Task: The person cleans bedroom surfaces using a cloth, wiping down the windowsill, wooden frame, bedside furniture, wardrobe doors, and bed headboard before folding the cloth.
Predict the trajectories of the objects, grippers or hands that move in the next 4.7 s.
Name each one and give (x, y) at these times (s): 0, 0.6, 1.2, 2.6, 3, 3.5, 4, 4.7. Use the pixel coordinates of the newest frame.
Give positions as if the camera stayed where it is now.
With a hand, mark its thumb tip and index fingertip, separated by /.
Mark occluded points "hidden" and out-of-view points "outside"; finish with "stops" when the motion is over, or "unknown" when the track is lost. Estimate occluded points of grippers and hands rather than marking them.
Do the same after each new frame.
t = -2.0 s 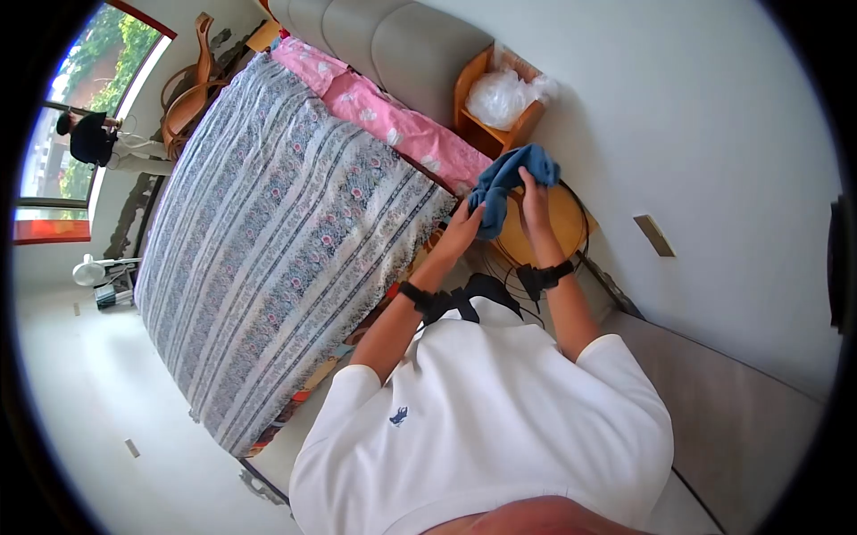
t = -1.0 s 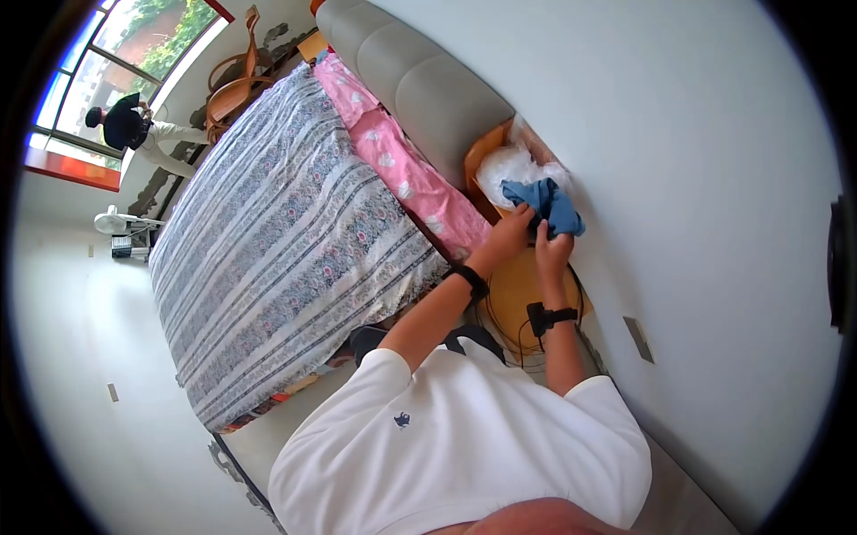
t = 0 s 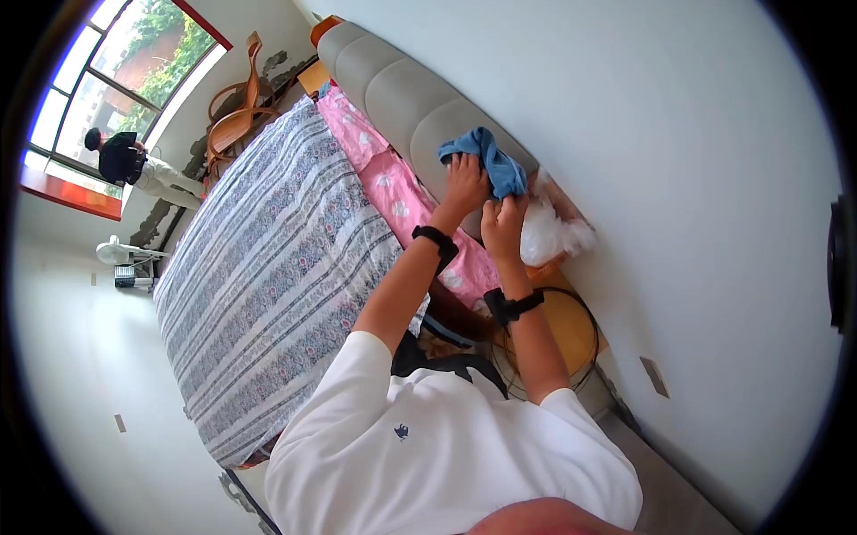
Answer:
blue cloth: (487, 158) (433, 105) (398, 76) (486, 148) (483, 153) (481, 158) (427, 109) (382, 70)
left hand: (486, 169)/(477, 145) (434, 118)/(417, 92) (398, 85)/(393, 64) (495, 183)/(488, 157) (486, 178)/(482, 155) (477, 178)/(468, 162) (425, 139)/(409, 119) (390, 74)/(370, 76)
right hand: (489, 197)/(497, 183) (456, 129)/(462, 109) (461, 131)/(469, 113) (482, 180)/(480, 163) (485, 170)/(480, 152) (470, 202)/(489, 165) (429, 133)/(442, 95) (393, 76)/(398, 55)

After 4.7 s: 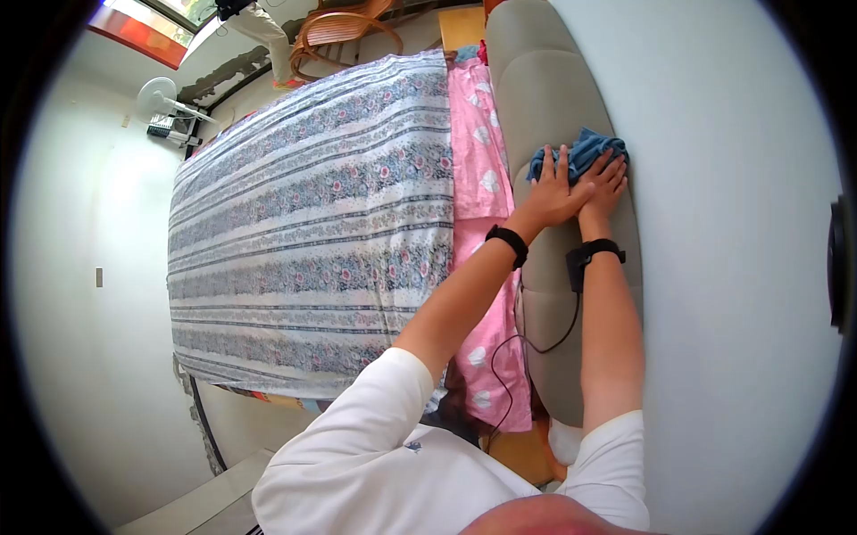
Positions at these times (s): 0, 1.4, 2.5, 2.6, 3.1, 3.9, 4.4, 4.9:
blue cloth: (580, 154) (560, 297) (573, 380) (575, 370) (575, 366) (574, 373) (568, 413) (587, 365)
left hand: (592, 188)/(559, 148) (575, 349)/(564, 336) (572, 441)/(578, 415) (584, 431)/(589, 408) (592, 411)/(602, 395) (581, 402)/(587, 388) (566, 433)/(569, 425) (588, 370)/(602, 355)
right hand: (585, 167)/(611, 146) (587, 315)/(600, 277) (572, 370)/(612, 351) (578, 365)/(611, 349) (583, 367)/(620, 348) (578, 381)/(612, 366) (560, 434)/(593, 427) (574, 381)/(601, 364)

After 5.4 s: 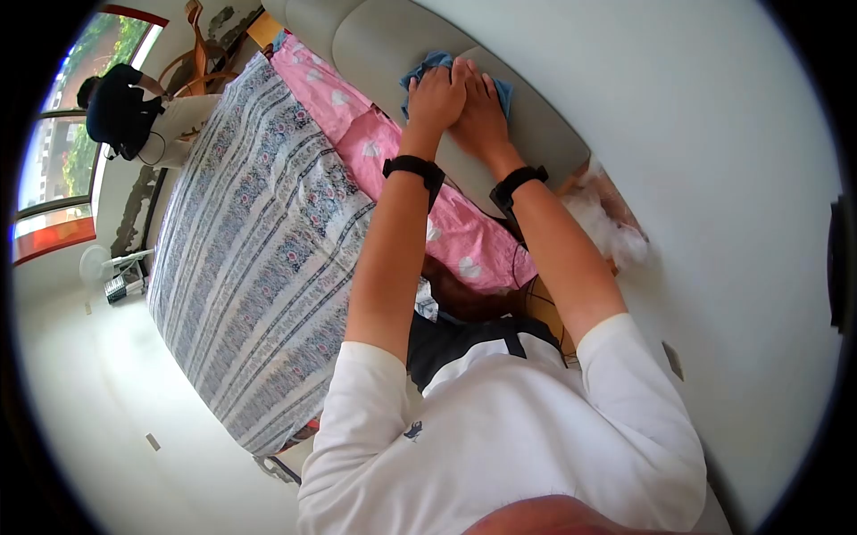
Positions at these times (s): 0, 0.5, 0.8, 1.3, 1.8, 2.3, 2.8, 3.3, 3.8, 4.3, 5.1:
blue cloth: (449, 78) (418, 39) (380, 15) (378, 28) (444, 96) (517, 163) (502, 277) (448, 361) (410, 424) (358, 418) (322, 409)
left hand: (464, 76)/(458, 62) (432, 34)/(427, 23) (390, 9)/(397, 13) (386, 21)/(387, 26) (467, 117)/(445, 100) (533, 210)/(526, 192) (530, 315)/(522, 295) (443, 376)/(440, 368) (401, 432)/(393, 409) (344, 419)/(353, 415) (348, 416)/(349, 403)
right hand: (442, 101)/(455, 62) (416, 59)/(430, 21) (392, 36)/(398, 6) (393, 39)/(390, 12) (462, 105)/(446, 74) (526, 196)/(528, 166) (530, 285)/(521, 272) (465, 363)/(450, 354) (419, 428)/(408, 421) (364, 416)/(352, 406) (357, 395)/(351, 383)

